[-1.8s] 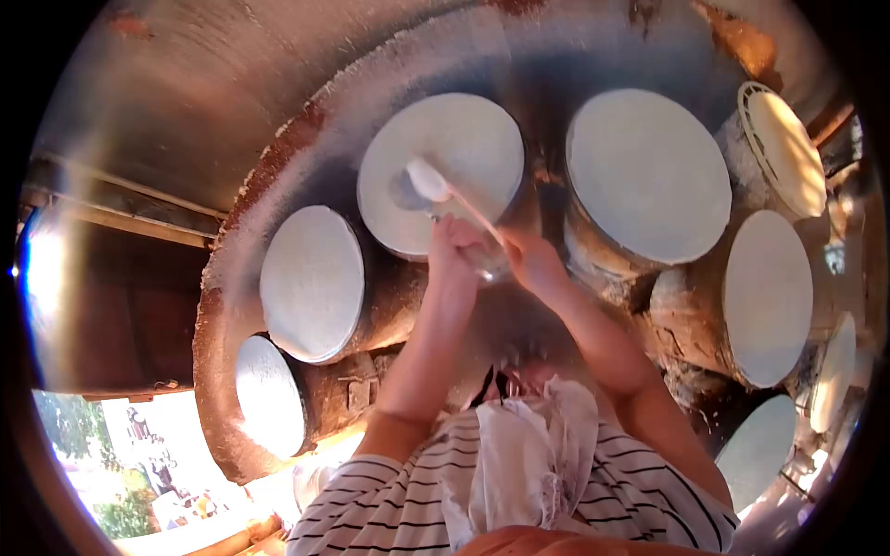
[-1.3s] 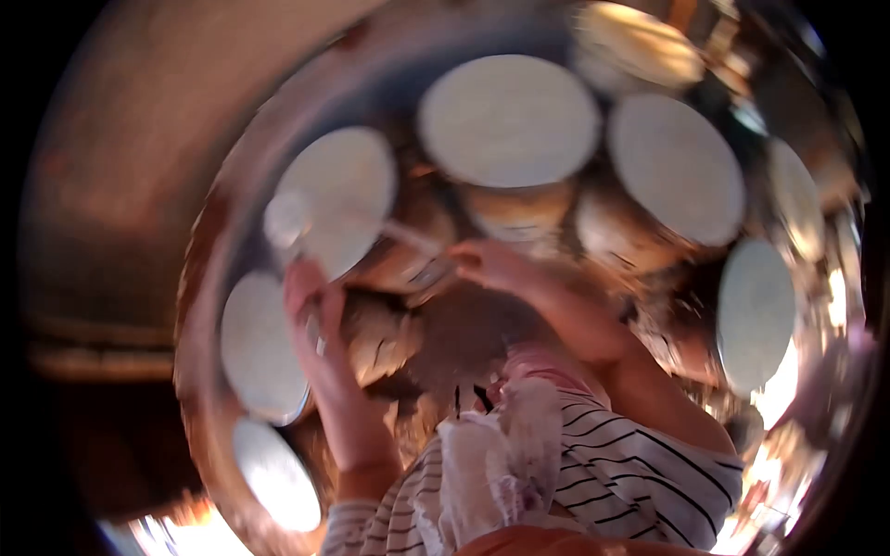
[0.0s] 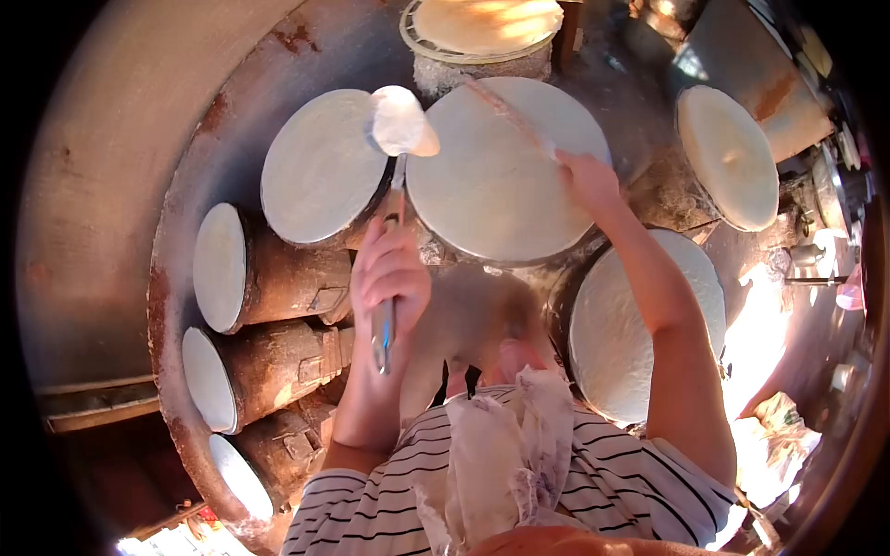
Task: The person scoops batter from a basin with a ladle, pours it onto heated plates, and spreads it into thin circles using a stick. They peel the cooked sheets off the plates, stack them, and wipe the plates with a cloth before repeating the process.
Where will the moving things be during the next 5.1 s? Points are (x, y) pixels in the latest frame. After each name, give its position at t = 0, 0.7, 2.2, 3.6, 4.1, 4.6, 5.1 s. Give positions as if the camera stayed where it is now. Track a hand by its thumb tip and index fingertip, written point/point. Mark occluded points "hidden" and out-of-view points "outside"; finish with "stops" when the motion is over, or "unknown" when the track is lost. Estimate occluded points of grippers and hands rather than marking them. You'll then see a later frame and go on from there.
metal ladle: (398, 174) (304, 554) hidden hidden hidden hidden hidden
long wooden stick: (515, 120) (284, 392) (213, 357) (618, 83) (640, 259) (666, 229) (617, 112)
thin round sheet: (209, 379) (209, 379) (188, 380) (509, 167) (512, 168) (508, 174) (507, 182)
left hand: (374, 221)/(388, 199) (304, 550)/outside (174, 422)/(169, 417) (498, 247)/(502, 245) (503, 241)/(507, 232) (486, 145)/(488, 122) (467, 91)/(464, 71)
right hand: (566, 171)/(561, 155) (320, 410)/(306, 393) (193, 340)/(204, 344) (621, 169)/(634, 180) (649, 337)/(661, 321) (682, 270)/(687, 252) (674, 174)/(673, 155)

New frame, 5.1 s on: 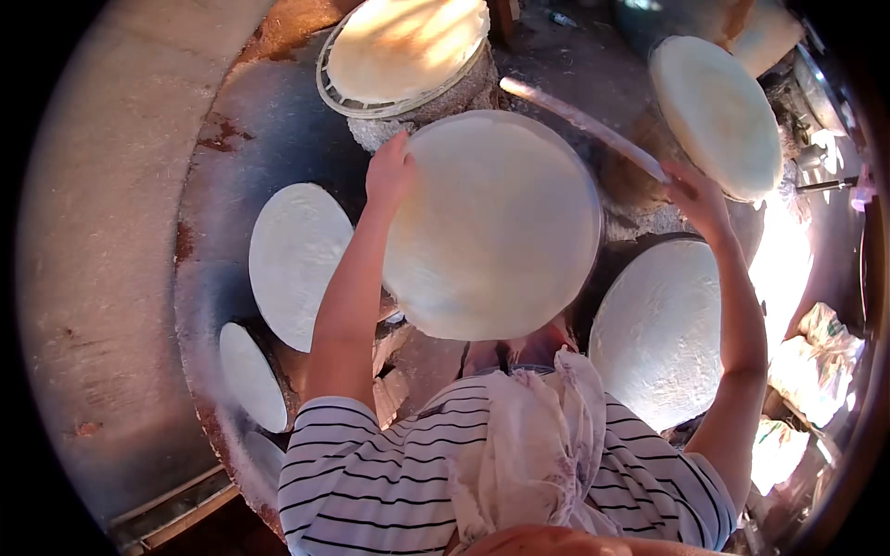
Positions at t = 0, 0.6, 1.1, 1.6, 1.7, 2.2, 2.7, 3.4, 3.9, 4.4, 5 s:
long wooden stick: (587, 126) (665, 138) (656, 169) (654, 513) (647, 555) (800, 333) (809, 142) (812, 323) (783, 354) (810, 369) (832, 265)
thin round sheet: (489, 229) (483, 224) (489, 320) (400, 459) (377, 492) (729, 204) (734, 118) (726, 160) (726, 160) (726, 160) hidden
thin round sheet: (665, 331) (665, 331) (665, 331) (665, 331) (665, 331) (665, 331) (665, 331) (676, 343) (684, 351) (710, 411) (742, 259)
left hand: (411, 156)/(399, 130) (412, 161)/(405, 159) (387, 344)/(380, 341) (313, 442)/(300, 440) (287, 466)/(275, 463) (689, 76)/(675, 46) (689, 108)/(697, 110) (662, 265)/(662, 231) (682, 267)/(680, 263) (709, 450)/(717, 456) (747, 203)/(741, 189)
right hand: (669, 188)/(665, 163) (692, 246)/(695, 226) (602, 279)/(624, 261) (539, 466)/(577, 475) (529, 503)/(567, 514) (808, 290)/(816, 303) (770, 174)/(769, 171) (766, 359)/(767, 347) (743, 394)/(742, 398) (772, 387)/(782, 372) (835, 258)/(842, 272)

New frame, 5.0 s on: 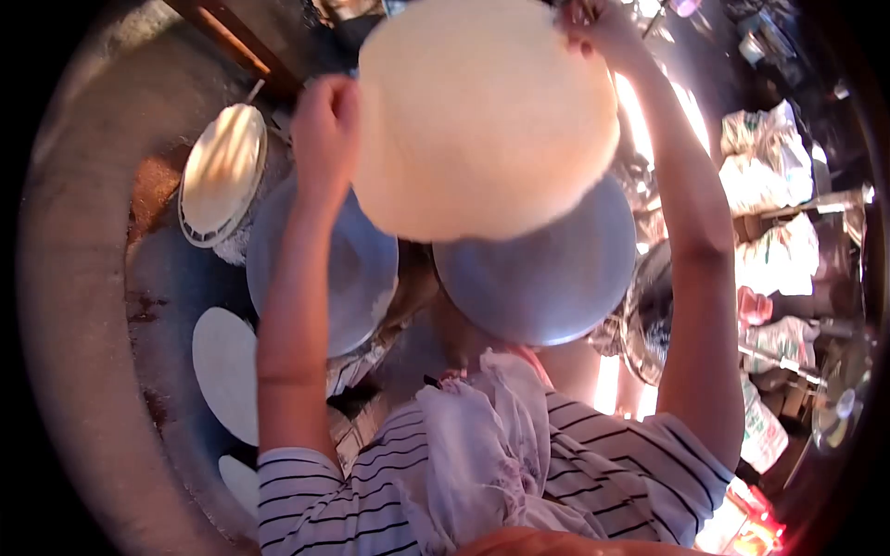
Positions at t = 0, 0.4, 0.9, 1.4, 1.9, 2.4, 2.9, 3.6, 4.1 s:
long wooden stick: (615, 42) (568, 1) (385, 130) (250, 297) (172, 323) (170, 358) (161, 402) (151, 265) (199, 108)
thin round sheet: (484, 118) (470, 4) (460, 47) stops
thin round sheet: (228, 373) (228, 373) (228, 373) (228, 373) (229, 385) (236, 377) (229, 391) (184, 385) (174, 182)
left hand: (352, 87)/(347, 85) (402, 35)/(399, 35) (365, 175)/(358, 171) (266, 433)/(264, 436) (247, 438)/(249, 443) (217, 431)/(221, 435) (192, 423)/(182, 417) (115, 405)/(95, 386) (158, 249)/(158, 248)
right hand: (559, 21)/(578, 20) (551, 26)/(545, 18) (542, 70)/(533, 58) (291, 283)/(287, 268) (209, 306)/(210, 299) (195, 326)/(193, 320) (181, 356)/(178, 353) (168, 289)/(168, 279) (204, 143)/(204, 139)

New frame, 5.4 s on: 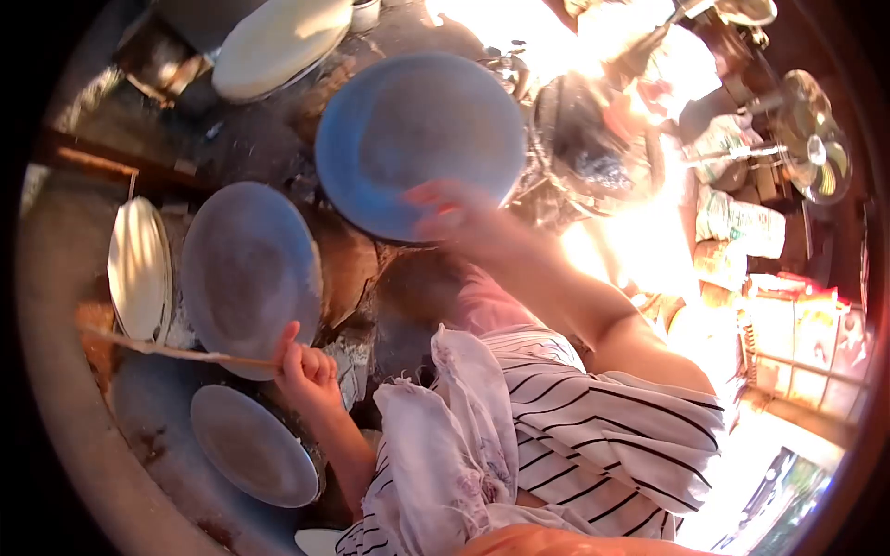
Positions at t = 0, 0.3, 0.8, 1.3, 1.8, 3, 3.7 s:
long wooden stick: (181, 353) (254, 151) (415, 38) (389, 44) (355, 48) (211, 379) (233, 525)
dark wiping cloth: hidden (582, 162) (611, 141) (543, 139) (508, 137) (308, 180) (179, 292)
left hand: (290, 345)/(294, 323) (412, 218)/(420, 199) (513, 149)/(516, 141) (493, 141)/(497, 134) (462, 150)/(465, 148) (331, 345)/(328, 332) (289, 480)/(284, 475)
right hand: (425, 233)/(411, 199) (604, 175)/(596, 150) (606, 145)/(615, 139) (551, 162)/(557, 150) (511, 162)/(513, 136) (318, 185)/(308, 171) (177, 301)/(174, 294)

